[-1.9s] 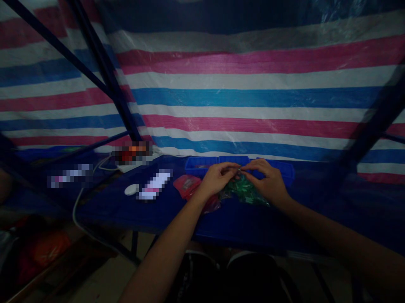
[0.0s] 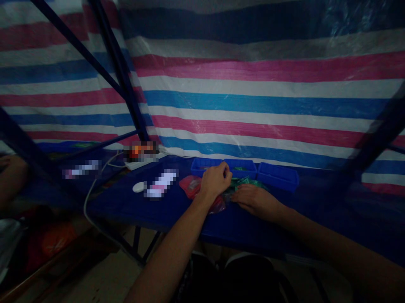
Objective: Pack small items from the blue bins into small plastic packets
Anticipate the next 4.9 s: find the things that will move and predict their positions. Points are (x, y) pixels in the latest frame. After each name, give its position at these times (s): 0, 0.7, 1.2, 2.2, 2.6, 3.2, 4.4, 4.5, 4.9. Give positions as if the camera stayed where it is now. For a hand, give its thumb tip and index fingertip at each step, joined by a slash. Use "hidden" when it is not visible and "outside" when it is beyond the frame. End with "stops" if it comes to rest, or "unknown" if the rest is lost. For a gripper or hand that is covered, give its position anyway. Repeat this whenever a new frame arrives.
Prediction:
small clear plastic packet: hidden (246, 176) (245, 176) (245, 175) (246, 176) (247, 175) (263, 163) (267, 160) (271, 163)
left hand: (228, 172)/(228, 172) (244, 179)/(246, 179) (243, 182)/(245, 177) (242, 178)/(243, 170) (244, 179)/(245, 171) (244, 177)/(244, 172) (240, 180)/(241, 180) (240, 179)/(240, 179) (235, 181)/(235, 178)
right hand: (239, 203)/(230, 204) (251, 179)/(252, 175) (249, 181)/(249, 174) (250, 179)/(249, 171) (249, 178)/(251, 173) (250, 178)/(253, 171) (267, 162)/(273, 156) (271, 161)/(279, 154) (274, 165)/(273, 164)

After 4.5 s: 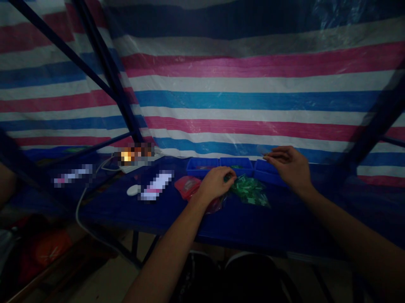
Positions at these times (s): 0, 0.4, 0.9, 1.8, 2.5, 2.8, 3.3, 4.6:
left hand: (236, 178)/(236, 178) (231, 180)/(232, 177) (239, 175)/(242, 170) (246, 181)/(246, 167) (240, 173)/(237, 164) (239, 174)/(240, 172) (248, 186)/(238, 176) (236, 170)/(239, 165)
right hand: (267, 158)/(274, 151) (270, 163)/(269, 162) (247, 181)/(244, 169) (245, 180)/(245, 175) (248, 174)/(251, 170) (250, 177)/(247, 178) (250, 176)/(244, 177) (246, 178)/(241, 175)

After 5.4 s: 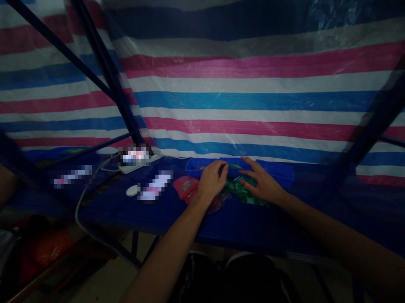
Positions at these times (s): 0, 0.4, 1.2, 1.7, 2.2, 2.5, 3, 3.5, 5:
left hand: (228, 167)/(230, 166) (228, 168)/(230, 168) (228, 168)/(230, 169) (228, 168)/(230, 169) (228, 169)/(230, 169) (229, 169)/(230, 170) (236, 170)/(240, 169) (238, 176)/(239, 167) (240, 173)/(241, 176)
right hand: (243, 182)/(237, 170) (238, 202)/(231, 189) (232, 210)/(225, 209) (230, 206)/(224, 201) (231, 204)/(220, 203) (230, 202)/(225, 202) (239, 181)/(237, 176) (242, 177)/(243, 172) (248, 173)/(248, 168)

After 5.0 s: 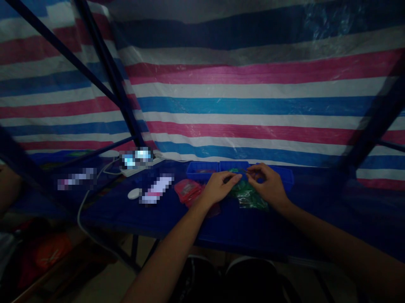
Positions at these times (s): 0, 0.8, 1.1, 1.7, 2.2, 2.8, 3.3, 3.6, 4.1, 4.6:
small clear plastic packet: (245, 174) (240, 176) (237, 175) (239, 177) (240, 177) (255, 165) (264, 166) hidden hidden hidden
left hand: (240, 177)/(242, 179) (239, 180)/(244, 178) (233, 175)/(240, 174) (241, 182)/(238, 171) (238, 180)/(236, 169) (242, 182)/(240, 181) (244, 195)/(243, 184) (244, 192)/(242, 185) (243, 185)/(242, 170) (240, 180)/(238, 168)
right hand: (248, 176)/(248, 172) (246, 180)/(242, 172) (244, 185)/(237, 184) (244, 181)/(241, 177) (244, 181)/(243, 175) (256, 168)/(259, 163) (266, 167)/(265, 165) (253, 178)/(250, 176) (247, 182)/(245, 179) (247, 178)/(247, 177)

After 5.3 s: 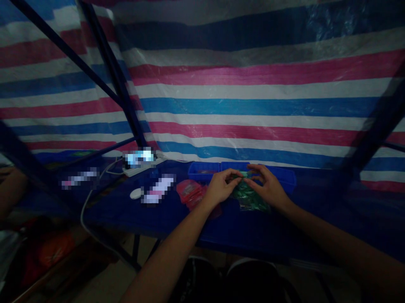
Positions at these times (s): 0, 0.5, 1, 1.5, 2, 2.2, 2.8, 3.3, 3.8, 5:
small green plastic packet: (245, 175) (242, 173) (243, 175) (244, 176) (244, 173) (244, 175) (240, 172) (256, 153) hidden hidden
left hand: (241, 180)/(242, 177) (248, 187)/(248, 173) (242, 180)/(242, 171) (242, 181)/(244, 175) (241, 180)/(241, 171) (248, 187)/(247, 175) (239, 177)/(240, 175) (246, 194)/(246, 186) (240, 184)/(242, 184) (249, 186)/(247, 177)
right hand: (248, 180)/(248, 168) (248, 178)/(248, 174) (247, 181)/(246, 172) (250, 175)/(247, 177) (250, 176)/(252, 173) (247, 180)/(248, 175) (248, 179)/(244, 179) (255, 172)/(257, 157) (249, 180)/(244, 173) (248, 179)/(246, 176)

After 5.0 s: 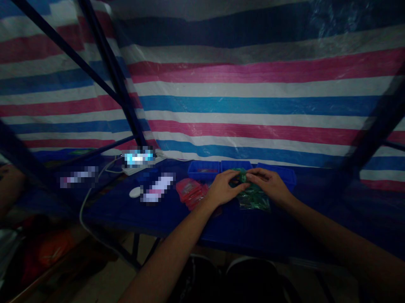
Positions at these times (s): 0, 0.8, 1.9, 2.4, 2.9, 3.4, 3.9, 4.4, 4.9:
left hand: (250, 185)/(247, 176) (246, 188)/(242, 169) (246, 183)/(243, 178) (242, 180)/(243, 175) (250, 187)/(248, 175) (241, 179)/(240, 181) (243, 178)/(239, 185) (243, 179)/(240, 186) (245, 181)/(243, 178)

